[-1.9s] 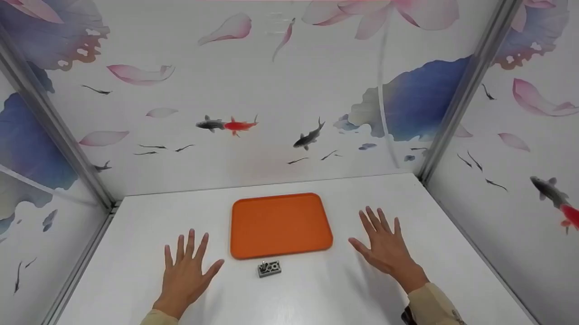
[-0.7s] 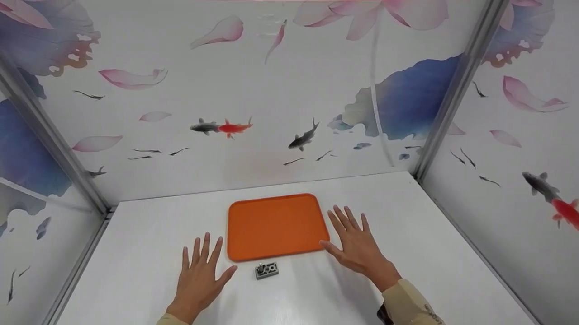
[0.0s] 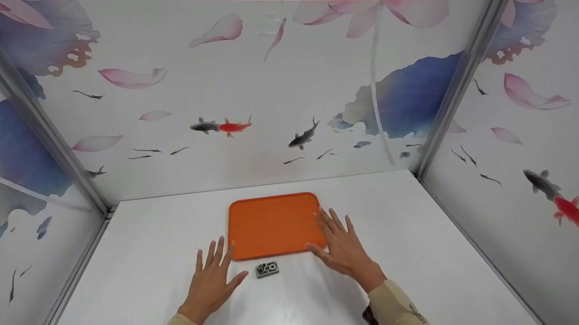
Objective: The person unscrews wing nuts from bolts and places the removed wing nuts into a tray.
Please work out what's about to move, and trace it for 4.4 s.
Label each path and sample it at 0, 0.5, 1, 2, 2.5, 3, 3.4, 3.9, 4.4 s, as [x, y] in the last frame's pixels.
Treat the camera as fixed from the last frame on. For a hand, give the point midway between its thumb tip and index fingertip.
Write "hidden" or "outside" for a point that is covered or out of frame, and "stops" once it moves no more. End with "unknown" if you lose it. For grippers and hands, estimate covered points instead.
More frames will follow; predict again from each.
left hand: [246, 257] [255, 260] [257, 266] [264, 272] [269, 271] [270, 269] [269, 271] [266, 267] [266, 262]
right hand: [316, 230] [304, 236] unknown

